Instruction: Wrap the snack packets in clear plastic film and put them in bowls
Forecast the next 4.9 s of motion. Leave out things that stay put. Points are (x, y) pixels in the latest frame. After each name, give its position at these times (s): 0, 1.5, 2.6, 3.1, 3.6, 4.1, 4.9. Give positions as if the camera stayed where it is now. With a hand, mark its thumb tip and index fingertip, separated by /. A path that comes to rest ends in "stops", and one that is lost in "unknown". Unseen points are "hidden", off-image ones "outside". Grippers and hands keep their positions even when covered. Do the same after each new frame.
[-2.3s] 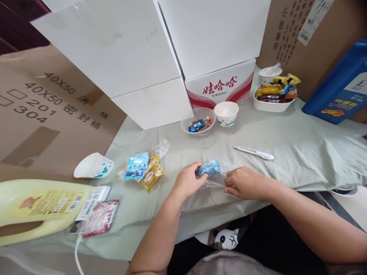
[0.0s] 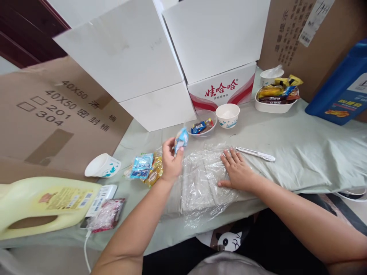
light blue biscuit packet: (181, 140) (202, 121) stops
clear plastic film sheet: hidden (209, 184) (204, 181) (208, 171) (209, 166) stops
left hand: (182, 146)/(176, 137) (193, 243)/(198, 218) (180, 210)/(186, 210) (179, 168)/(178, 168) (182, 162)/(179, 157) (179, 162)/(175, 157) (178, 160)/(181, 156)

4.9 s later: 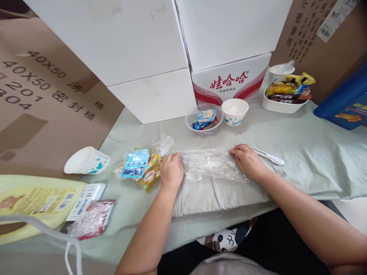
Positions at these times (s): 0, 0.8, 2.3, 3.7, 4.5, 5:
clear plastic film sheet: (210, 164) (217, 162) (215, 163) (213, 167) (211, 185) (218, 176)
white utility knife: (267, 156) (260, 147) (268, 154) stops
right hand: (236, 155)/(227, 153) (244, 161)/(244, 156) (250, 169)/(250, 169) (220, 192)/(215, 164) (240, 191)/(235, 187) (234, 185)/(232, 192)

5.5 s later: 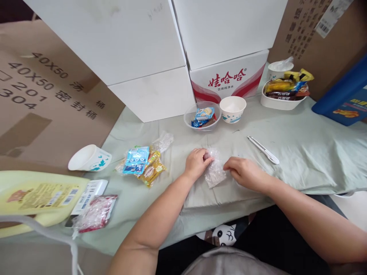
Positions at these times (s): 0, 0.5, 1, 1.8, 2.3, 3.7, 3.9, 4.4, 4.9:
clear plastic film sheet: (214, 169) (210, 164) (217, 174) (219, 164) (221, 164) hidden hidden hidden hidden
bunch of blue snack sachets: (136, 160) (136, 160) (136, 160) (136, 160) (136, 160) (136, 160) (136, 160) (137, 165) (164, 149)
clear plastic film sheet: (135, 162) (135, 162) (135, 162) (135, 162) (135, 162) (135, 162) (135, 162) (137, 164) (165, 144)
left hand: (212, 158)/(208, 157) (199, 151)/(200, 147) (214, 167)/(222, 163) (217, 169)/(216, 159) (215, 169)/(216, 161) (168, 148)/(164, 140) (171, 147)/(165, 140) (140, 157)/(129, 159) (161, 152)/(153, 142)
right hand: (232, 170)/(225, 173) (219, 187)/(214, 183) (224, 183)/(221, 187) (224, 158)/(221, 156) (230, 158)/(227, 160) (228, 160)/(227, 157) stops

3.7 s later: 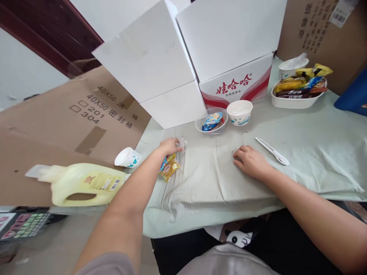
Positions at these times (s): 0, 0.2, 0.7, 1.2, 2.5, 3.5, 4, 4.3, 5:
bunch of blue snack sachets: (163, 163) (163, 163) (157, 161) (173, 147) (230, 167) (230, 167) (233, 170) (241, 170) (220, 155)
clear plastic film sheet: (155, 159) (155, 159) (158, 161) (176, 144) (225, 162) (229, 168) (230, 177) (238, 184) (226, 174)
white utility knife: (272, 151) (272, 151) (272, 151) (272, 151) (260, 153) (278, 148) stops
left hand: (183, 150)/(179, 143) (185, 149)/(180, 143) (160, 156)/(153, 158) (175, 151)/(169, 143) (203, 155)/(203, 154) (211, 181)/(217, 179) (220, 227)/(226, 225) (238, 182)/(242, 167) (218, 160)/(215, 152)
right hand: (235, 160)/(234, 158) (235, 161)/(235, 158) (235, 161)/(234, 158) (235, 162)/(234, 158) (262, 146)/(256, 142) (250, 175)/(250, 182) (245, 159)/(241, 158) (245, 157)/(239, 157) (243, 156)/(240, 157)

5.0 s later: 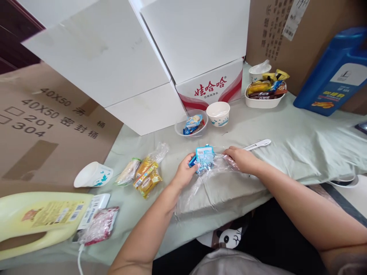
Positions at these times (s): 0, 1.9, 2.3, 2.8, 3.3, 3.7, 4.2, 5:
bunch of blue snack sachets: (203, 159) (190, 125) stops
clear plastic film sheet: (211, 177) (206, 177) (201, 174) (201, 168) (206, 167) (208, 166) (201, 168) (204, 170)
left hand: (202, 165)/(198, 156) (188, 227)/(190, 198) (175, 198)/(181, 199) (174, 171)/(174, 171) (201, 177)/(203, 168) (207, 180)/(207, 165) (184, 196)/(185, 190) (178, 171)/(178, 172)
right hand: (226, 157)/(223, 158) (230, 181)/(227, 184) (229, 172)/(226, 173) (228, 159)/(227, 146) (228, 155)/(226, 146) (219, 173)/(213, 159) (233, 171)/(234, 175) (225, 159)/(227, 159)

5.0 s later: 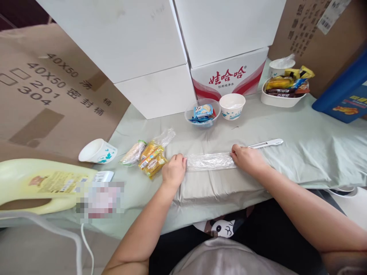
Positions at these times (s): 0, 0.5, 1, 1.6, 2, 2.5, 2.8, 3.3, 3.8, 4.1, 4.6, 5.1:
clear plastic film sheet: (209, 161) (211, 162) (217, 172) (214, 162) (213, 161) (215, 165) (217, 175) (219, 161) (222, 160) (217, 160) (221, 139) hidden
left hand: (184, 158)/(183, 159) (206, 166)/(205, 159) (230, 198)/(235, 192) (208, 156)/(204, 145) (210, 157)/(204, 142) (214, 158)/(216, 153) (220, 167)/(224, 160) (211, 162)/(220, 147) (219, 166)/(219, 162) (218, 164)/(215, 156) (212, 142)/(218, 144) (242, 106)/(239, 108)
right hand: (233, 153)/(234, 153) (235, 159)/(235, 158) (231, 170)/(227, 173) (228, 170)/(225, 175) (225, 174)/(216, 169) (222, 175)/(219, 176) (224, 180)/(225, 184) (223, 157)/(223, 157) (226, 151)/(229, 150) (222, 162)/(220, 165) (233, 149)/(232, 152) (228, 152)/(229, 152)

